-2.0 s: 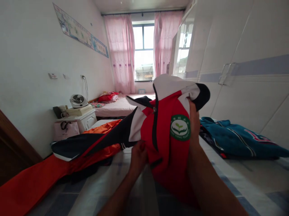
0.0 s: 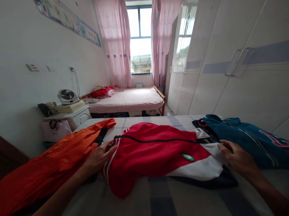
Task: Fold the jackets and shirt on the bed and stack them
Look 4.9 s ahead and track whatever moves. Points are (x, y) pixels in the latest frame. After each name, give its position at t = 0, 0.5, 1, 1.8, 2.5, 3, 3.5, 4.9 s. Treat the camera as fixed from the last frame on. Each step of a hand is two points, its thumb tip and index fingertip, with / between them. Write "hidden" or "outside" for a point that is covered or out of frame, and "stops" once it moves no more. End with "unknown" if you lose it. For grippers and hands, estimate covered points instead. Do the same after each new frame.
red, white and navy zip jacket: (160, 153) (157, 152) (154, 179) (150, 179) (142, 186) (152, 169) (149, 106) (157, 177)
left hand: (116, 145)/(115, 141) (114, 144)/(111, 127) (106, 148)/(108, 141) (95, 141)/(95, 134) unknown
right hand: (219, 145)/(219, 143) (218, 152)/(213, 147) (221, 142)/(217, 137) (221, 144)/(214, 142) (229, 142)/(222, 141) (204, 122)/(205, 125) unknown

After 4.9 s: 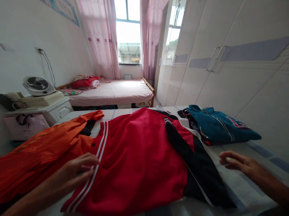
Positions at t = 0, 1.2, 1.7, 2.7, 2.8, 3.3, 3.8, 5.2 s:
red, white and navy zip jacket: (147, 159) (142, 158) (143, 156) (143, 136) (145, 135) (143, 139) (139, 139) (143, 138)
left hand: (96, 163)/(100, 157) (115, 132)/(117, 128) (87, 205)/(102, 181) unknown
right hand: (222, 158)/(218, 159) (173, 123)/(172, 121) (208, 180)/(203, 169) (190, 137)/(191, 134) (193, 132)/(191, 131) (194, 135)/(195, 135) (181, 139)/(179, 140) (182, 139)/(181, 140)

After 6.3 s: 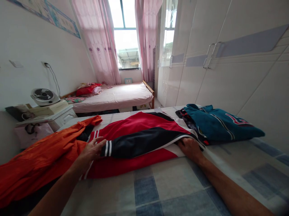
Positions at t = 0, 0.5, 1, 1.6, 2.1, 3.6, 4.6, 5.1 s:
left hand: (108, 139)/(105, 137) (108, 148)/(110, 142) (105, 150)/(108, 141) (106, 143)/(109, 136) (113, 126)/(113, 124) unknown
right hand: (178, 139)/(180, 143) (183, 133)/(182, 140) (179, 136)/(178, 137) (167, 135)/(165, 133) (162, 112)/(163, 113) (161, 112)/(159, 113) (183, 136)/(178, 135) (170, 120)/(174, 127)

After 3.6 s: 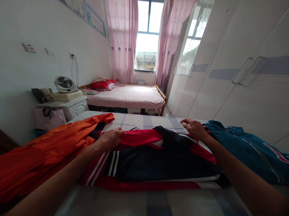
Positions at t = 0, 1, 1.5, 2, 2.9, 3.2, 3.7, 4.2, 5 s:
right hand: (183, 124)/(179, 125) (212, 163)/(203, 158) (191, 136)/(194, 145) (192, 136)/(191, 136) (170, 139)/(168, 133) (182, 136)/(184, 130) (202, 153)/(199, 153) (196, 172)/(187, 153) (178, 127)/(176, 128)

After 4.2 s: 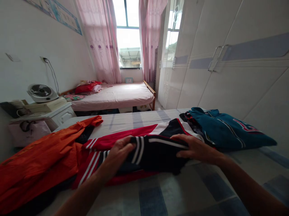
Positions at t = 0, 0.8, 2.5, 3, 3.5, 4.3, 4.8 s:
red, white and navy zip jacket: (144, 152) (143, 150) (145, 149) (138, 152) (114, 163) (123, 161) (147, 151)
left hand: (135, 146)/(138, 146) (103, 142)/(98, 132) (172, 142)/(170, 137) (159, 127)/(169, 130) (43, 209)/(57, 192) (89, 167)/(86, 157) (121, 125)/(118, 118)
right hand: (177, 153)/(170, 140) (163, 118)/(162, 119) (199, 142)/(199, 140) (168, 131)/(164, 119) (114, 140)/(110, 142) (140, 130)/(139, 127) (176, 157)/(175, 149)

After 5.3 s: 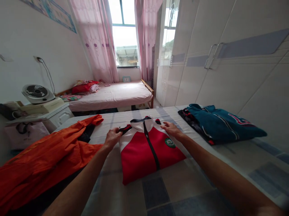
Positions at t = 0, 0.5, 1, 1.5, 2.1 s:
right hand: (161, 126)/(161, 124) (166, 123)/(164, 120) (168, 127)/(165, 125) stops

